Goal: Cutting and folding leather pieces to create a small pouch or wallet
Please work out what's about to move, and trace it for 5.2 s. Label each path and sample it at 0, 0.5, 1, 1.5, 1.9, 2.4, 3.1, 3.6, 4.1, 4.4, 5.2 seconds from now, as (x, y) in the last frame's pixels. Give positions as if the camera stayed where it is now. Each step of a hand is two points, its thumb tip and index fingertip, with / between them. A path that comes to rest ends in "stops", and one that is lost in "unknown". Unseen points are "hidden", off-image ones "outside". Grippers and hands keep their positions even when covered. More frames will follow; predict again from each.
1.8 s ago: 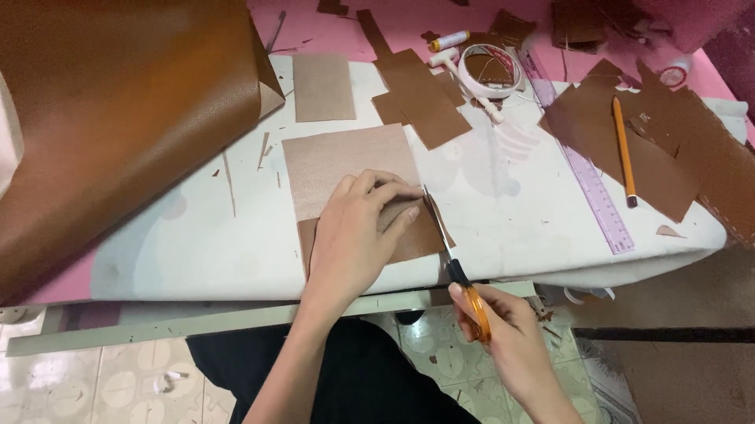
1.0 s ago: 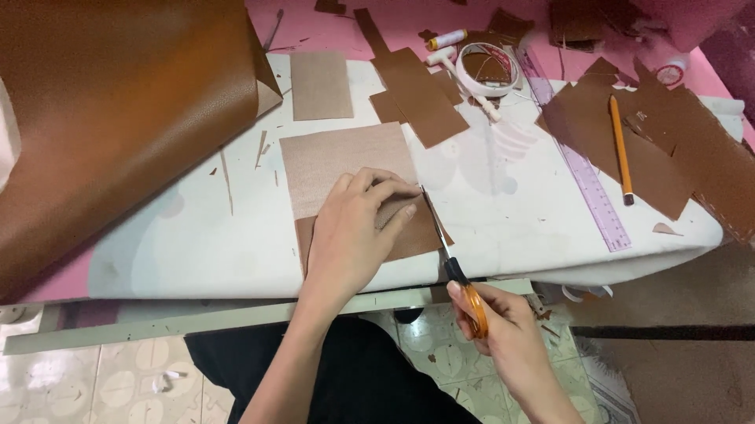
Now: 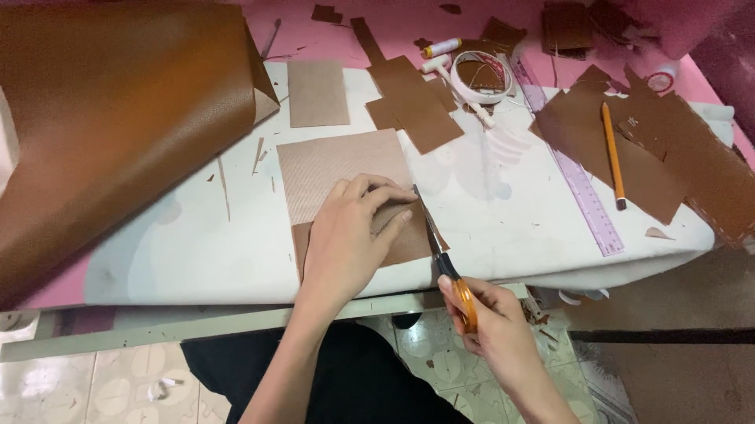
orange-handled scissors: (446, 264) (481, 255) (545, 161) (524, 167) stops
narrow brown leather offcut strip: hidden (437, 229) (437, 229) (437, 229) (447, 221) (459, 209) (476, 194) stops
left hand: (405, 213)/(414, 202) (411, 212)/(418, 202) (411, 215)/(420, 207) (414, 213)/(419, 203) (415, 213)/(419, 200) (416, 214)/(420, 202) (415, 213)/(420, 200) (412, 215)/(417, 200) (340, 243)/(355, 218) (328, 284)/(338, 265) (371, 328)/(368, 298)
right hand: (440, 281)/(449, 315) (478, 278)/(489, 313) (530, 206)/(551, 221) (458, 246)/(460, 223) (473, 241)/(471, 227) (514, 191)/(516, 189) (545, 174)/(542, 169) (428, 229)/(416, 209) (425, 242)/(413, 213) stops

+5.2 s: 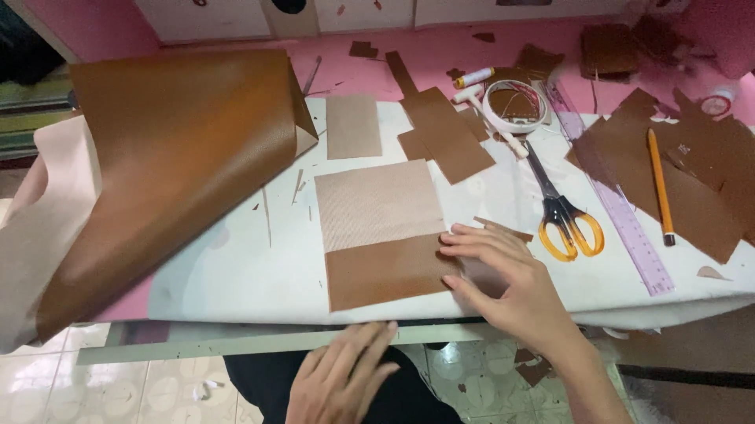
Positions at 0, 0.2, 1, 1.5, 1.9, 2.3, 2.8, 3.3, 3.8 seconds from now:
folded brown and beige leather piece: (385, 232) (387, 227) (386, 231) (385, 234) (389, 235) (392, 239) (385, 246) (375, 175) (377, 180)
left hand: (394, 360)/(392, 330) (391, 346)/(378, 324) (310, 287)/(301, 261) (355, 257)/(321, 217) (362, 266)/(313, 208) (348, 270)/(356, 259) (369, 262)/(355, 253) (353, 198)/(305, 129) (406, 236)/(413, 221)
right hand: (445, 278)/(439, 253) (435, 317)/(427, 249) (433, 247)/(444, 202) (432, 250)/(448, 211) (433, 250)/(451, 229) (436, 253)/(456, 221) (429, 250)/(432, 228) (416, 199)/(434, 187) (415, 198)/(433, 168)

